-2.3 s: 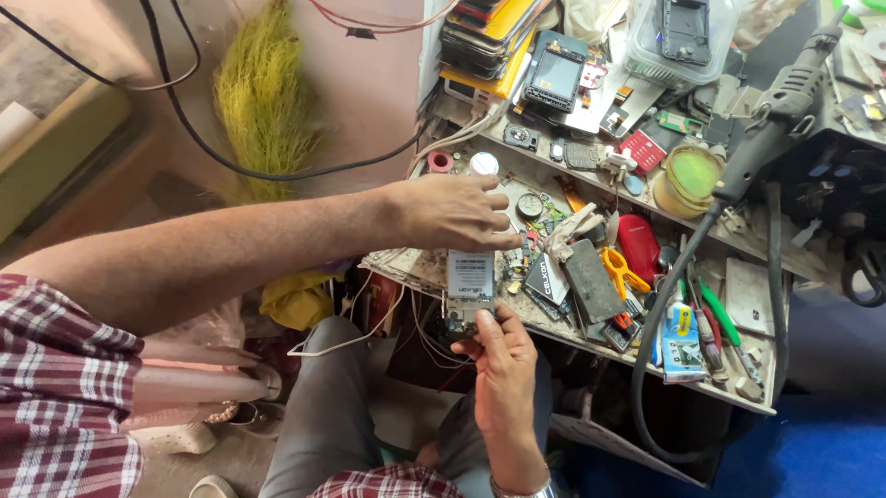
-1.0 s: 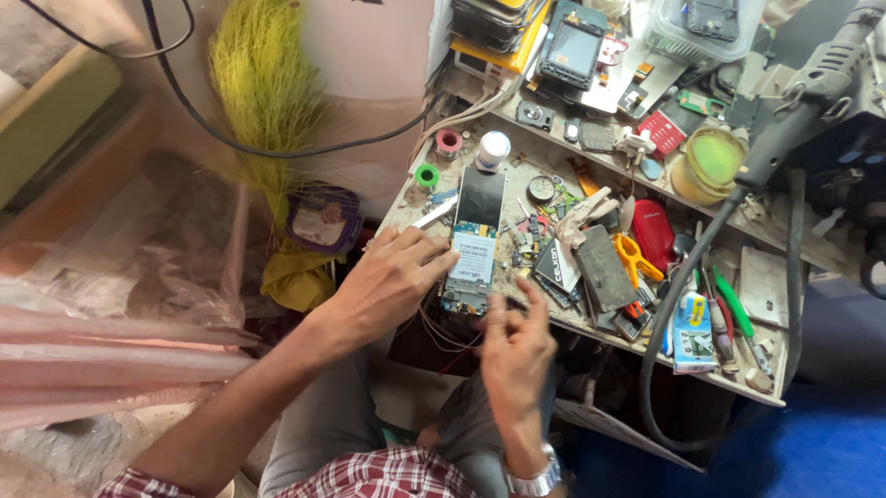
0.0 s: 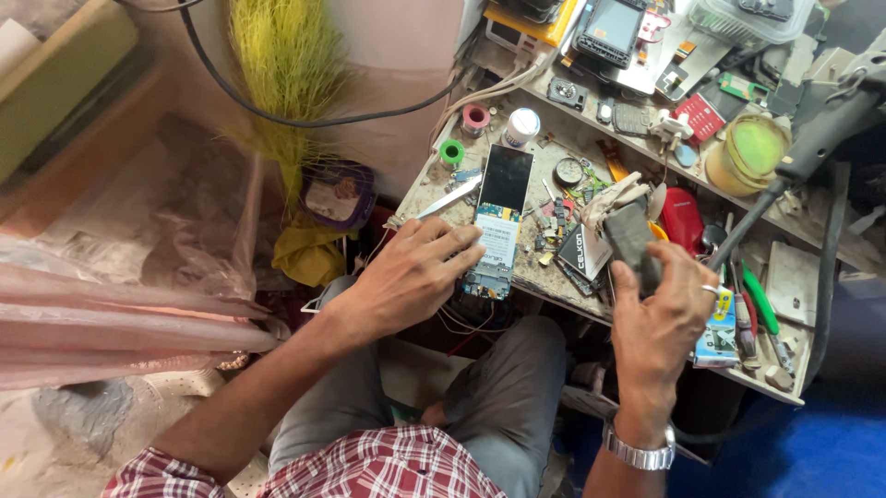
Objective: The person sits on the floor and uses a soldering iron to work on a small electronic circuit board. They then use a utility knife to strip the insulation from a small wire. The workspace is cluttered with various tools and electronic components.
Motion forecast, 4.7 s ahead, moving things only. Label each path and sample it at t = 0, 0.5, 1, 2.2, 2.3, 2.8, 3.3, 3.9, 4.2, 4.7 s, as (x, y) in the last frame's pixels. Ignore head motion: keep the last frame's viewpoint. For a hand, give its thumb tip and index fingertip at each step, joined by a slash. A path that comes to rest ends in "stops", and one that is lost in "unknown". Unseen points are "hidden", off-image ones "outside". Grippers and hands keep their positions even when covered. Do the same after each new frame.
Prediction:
grey rectangular block: (633, 243) (506, 210) (509, 221) stops
left hand: (449, 275)/(479, 246) (460, 279)/(478, 252) (462, 279)/(476, 253) (392, 377)/(398, 360) (381, 380)/(386, 363) (376, 374)/(381, 363) stops
right hand: (615, 269)/(652, 247) (509, 239)/(528, 191) (538, 244)/(562, 201) (562, 336)/(571, 327) (555, 336)/(564, 328) (537, 337)/(545, 326) (542, 342)/(550, 331) (531, 342)/(540, 327) (532, 328)/(541, 308) (545, 273)/(550, 260)

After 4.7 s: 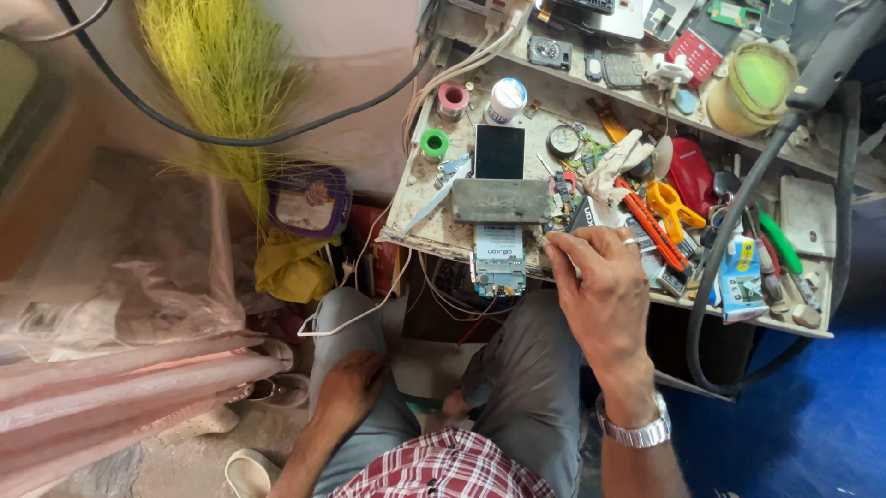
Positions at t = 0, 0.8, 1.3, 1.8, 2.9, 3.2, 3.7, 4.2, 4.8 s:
tiny metal electronic component: hidden hidden hidden hidden (555, 271) (497, 289) (494, 335) (479, 368) (485, 366)
left hand: (382, 375)/(383, 362) (379, 374)/(382, 360) (378, 373)/(380, 360) (378, 373)/(381, 358) (379, 373)/(381, 360) (378, 373)/(381, 360) (412, 376)/(416, 367) (469, 384)/(481, 370) (471, 413)/(484, 366)
right hand: (550, 248)/(554, 234) (532, 238)/(541, 230) (537, 242)/(542, 235) (534, 241)/(541, 232) (565, 278)/(555, 275) (509, 294)/(512, 283) (503, 336)/(505, 328) (478, 376)/(486, 368) (496, 366)/(486, 367)

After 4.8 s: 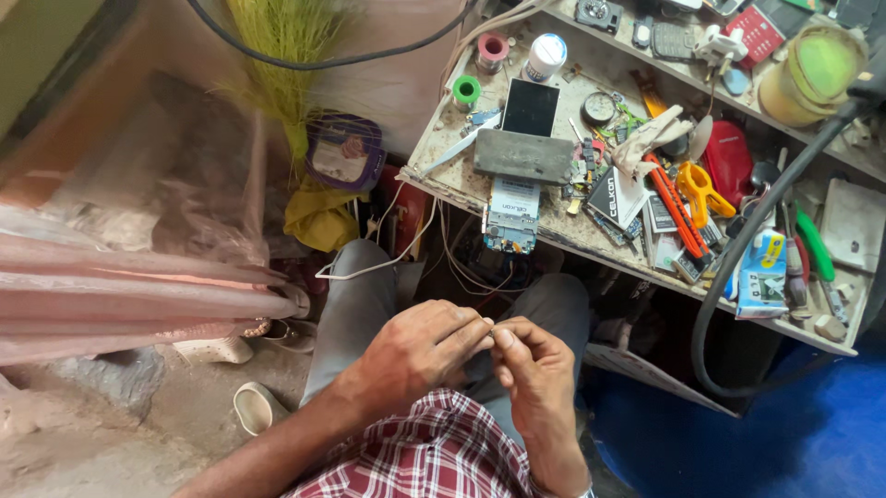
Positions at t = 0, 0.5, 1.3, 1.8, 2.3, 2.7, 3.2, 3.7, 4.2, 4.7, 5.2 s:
orange utility knife: (676, 209) (676, 209) (666, 202) (691, 232) (578, 343) (553, 352) (549, 338) (548, 339) (550, 342) (547, 347) (536, 375)
tiny metal electronic component: (491, 329) (492, 329) (479, 324) (473, 307) (495, 294) (497, 301) (492, 313) (492, 315) (493, 316) (493, 323) (487, 315)
left hand: (470, 368)/(489, 321) (477, 365)/(489, 324) (469, 333)/(476, 326) (459, 313)/(469, 307) (481, 295)/(491, 296) (484, 299)/(492, 303) (482, 309)/(488, 317) (483, 311)/(490, 319) (481, 313)/(490, 319) (483, 319)/(488, 327) (478, 314)/(490, 316)
right hand: (503, 335)/(493, 335) (500, 331)/(486, 338) (656, 210)/(675, 194) (674, 235)/(697, 235) (581, 336)/(588, 303) (532, 345)/(539, 316) (531, 335)/(529, 318) (532, 337)/(526, 318) (537, 339)/(533, 321) (528, 340)/(527, 325) (548, 369)/(535, 338)

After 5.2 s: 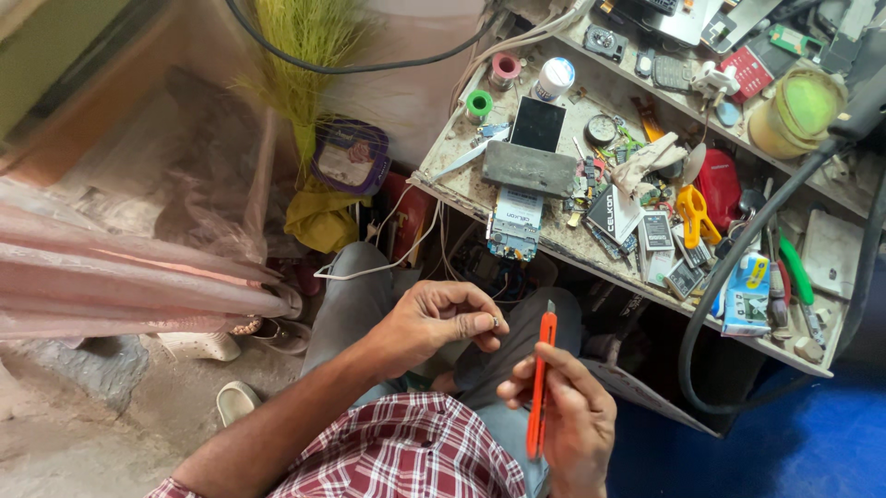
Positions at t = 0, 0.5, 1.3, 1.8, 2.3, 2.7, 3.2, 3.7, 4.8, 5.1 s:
orange utility knife: (540, 383) (547, 414) (533, 412) (529, 413) (529, 413) (528, 412) (531, 412) (534, 411) (521, 415) (526, 415)
right hand: (551, 378)/(539, 347) (529, 391)/(545, 349) (509, 375)/(518, 344) (506, 375)/(514, 346) (507, 375)/(517, 347) (505, 375)/(516, 348) (508, 374)/(518, 345) (509, 376)/(519, 346) (495, 373)/(502, 351) (501, 375)/(511, 350)

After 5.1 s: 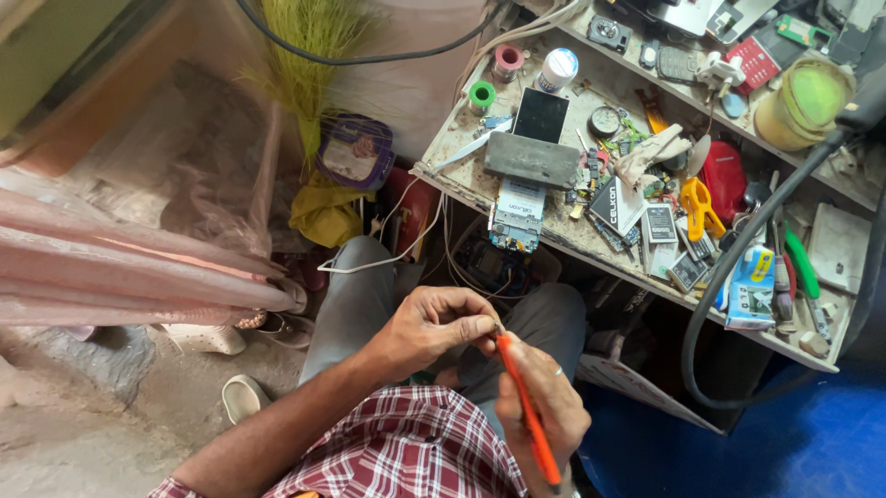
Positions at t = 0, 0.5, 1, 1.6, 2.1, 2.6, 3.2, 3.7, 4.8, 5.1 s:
orange utility knife: (527, 408) (536, 409) (533, 414) (527, 415) (526, 416) (560, 399) (558, 397) (557, 395) (567, 400) (592, 394)
right hand: (503, 369)/(513, 344) (516, 375)/(524, 345) (509, 376)/(518, 347) (507, 375)/(514, 350) (501, 373)/(510, 351) (541, 369)/(541, 338) (542, 368)/(537, 338) (540, 366)/(533, 336) (547, 366)/(548, 337) (574, 361)/(576, 332)

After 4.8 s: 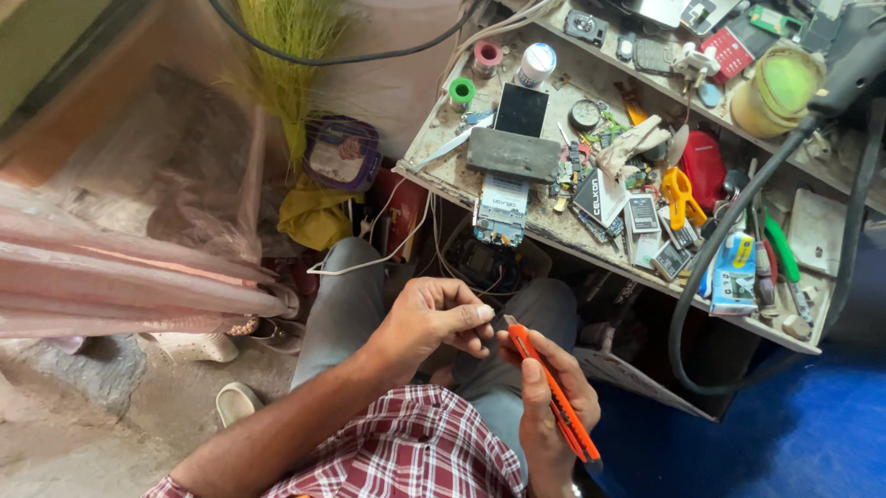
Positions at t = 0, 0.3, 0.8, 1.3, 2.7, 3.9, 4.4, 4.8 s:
orange utility knife: (552, 393) (576, 386) (606, 363) (563, 394) (543, 401) (539, 403) (559, 398) (694, 356)
left hand: (482, 308)/(482, 319) (479, 309)/(481, 318) (475, 319)/(485, 322) (475, 316)/(485, 318) (479, 318)/(490, 317) (478, 317)/(490, 316) (481, 317)/(493, 318) (463, 312)/(473, 317)
right hand: (531, 360)/(531, 332) (557, 354)/(558, 325) (567, 348)/(576, 332) (523, 363)/(545, 349) (501, 357)/(511, 342) (500, 357)/(509, 344) (519, 359)/(529, 344) (646, 326)/(629, 312)

